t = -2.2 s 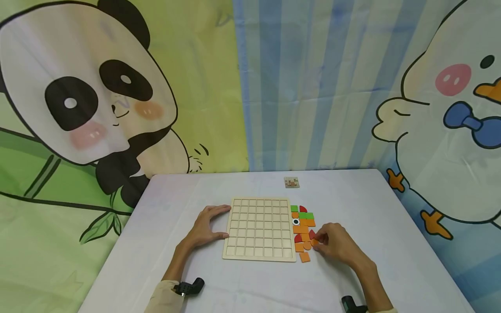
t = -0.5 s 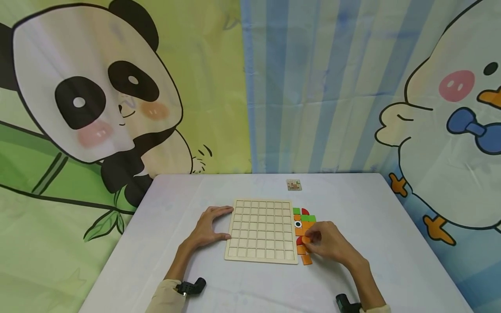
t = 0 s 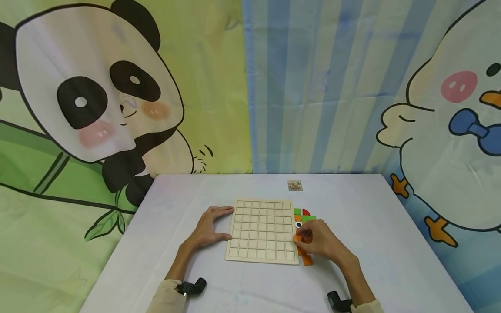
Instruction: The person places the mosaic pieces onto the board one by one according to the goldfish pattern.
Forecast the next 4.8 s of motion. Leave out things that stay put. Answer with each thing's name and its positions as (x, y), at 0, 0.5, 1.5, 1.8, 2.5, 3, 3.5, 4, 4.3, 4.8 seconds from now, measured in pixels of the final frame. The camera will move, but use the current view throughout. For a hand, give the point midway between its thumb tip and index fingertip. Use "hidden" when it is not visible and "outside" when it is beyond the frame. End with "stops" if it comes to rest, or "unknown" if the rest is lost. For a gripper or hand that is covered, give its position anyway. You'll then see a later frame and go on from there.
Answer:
orange rounded mosaic tile: (297, 239) (293, 239) (280, 237) (278, 238) (271, 237) (264, 238) (260, 239) (254, 238) (250, 237) (242, 235)
right hand: (294, 242) (291, 243) (278, 241) (276, 241) (269, 241) (262, 240) (258, 241) (251, 240) (247, 239) (238, 237)

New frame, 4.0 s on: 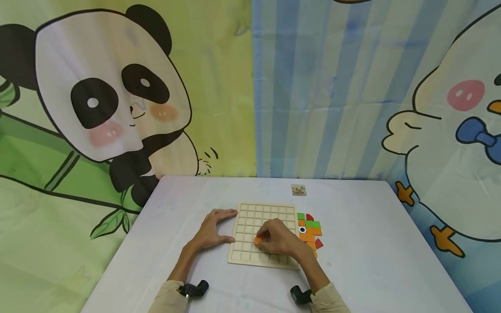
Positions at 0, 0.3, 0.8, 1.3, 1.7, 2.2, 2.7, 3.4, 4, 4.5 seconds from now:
orange rounded mosaic tile: (258, 241) (254, 240) (245, 238) (240, 236) stops
right hand: (254, 243) (250, 242) (241, 239) (236, 238) stops

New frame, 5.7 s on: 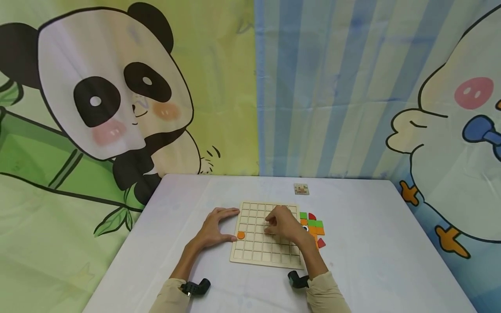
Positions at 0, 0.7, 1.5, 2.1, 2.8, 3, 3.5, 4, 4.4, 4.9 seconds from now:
right hand: (262, 227) (283, 224) (295, 225) (301, 224) stops

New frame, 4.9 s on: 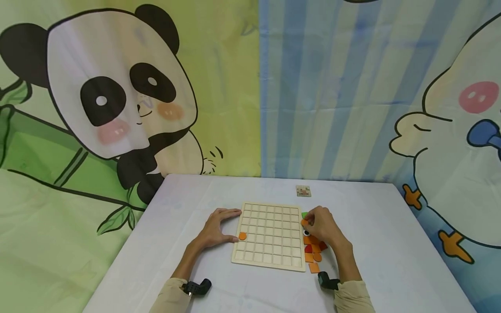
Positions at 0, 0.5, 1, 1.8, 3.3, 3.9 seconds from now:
orange rounded mosaic tile: (305, 223) (302, 223) (299, 223) (296, 223) (282, 224) (278, 225)
right hand: (302, 224) (299, 224) (296, 224) (293, 225) (280, 226) (276, 227)

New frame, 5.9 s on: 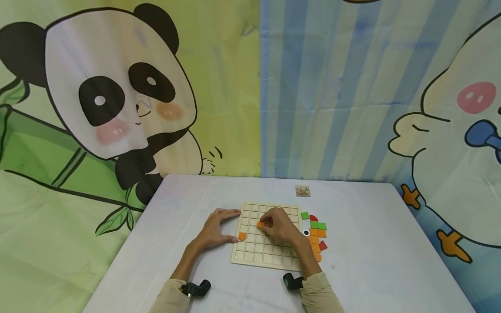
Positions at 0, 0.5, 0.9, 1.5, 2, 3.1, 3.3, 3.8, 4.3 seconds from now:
orange rounded mosaic tile: (261, 224) (256, 225) (253, 225) (249, 222) stops
right hand: (258, 226) (253, 227) (250, 226) (245, 223) stops

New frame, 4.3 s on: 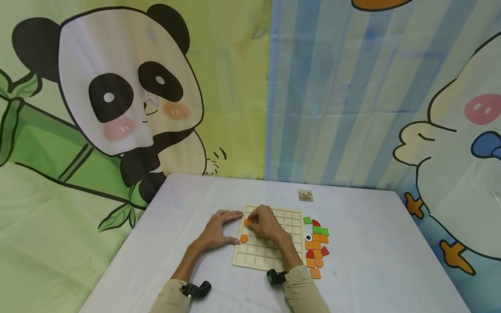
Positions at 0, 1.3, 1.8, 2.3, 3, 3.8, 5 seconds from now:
right hand: (244, 223) (250, 222) (257, 224) (269, 227) (287, 231) (310, 239) (322, 266)

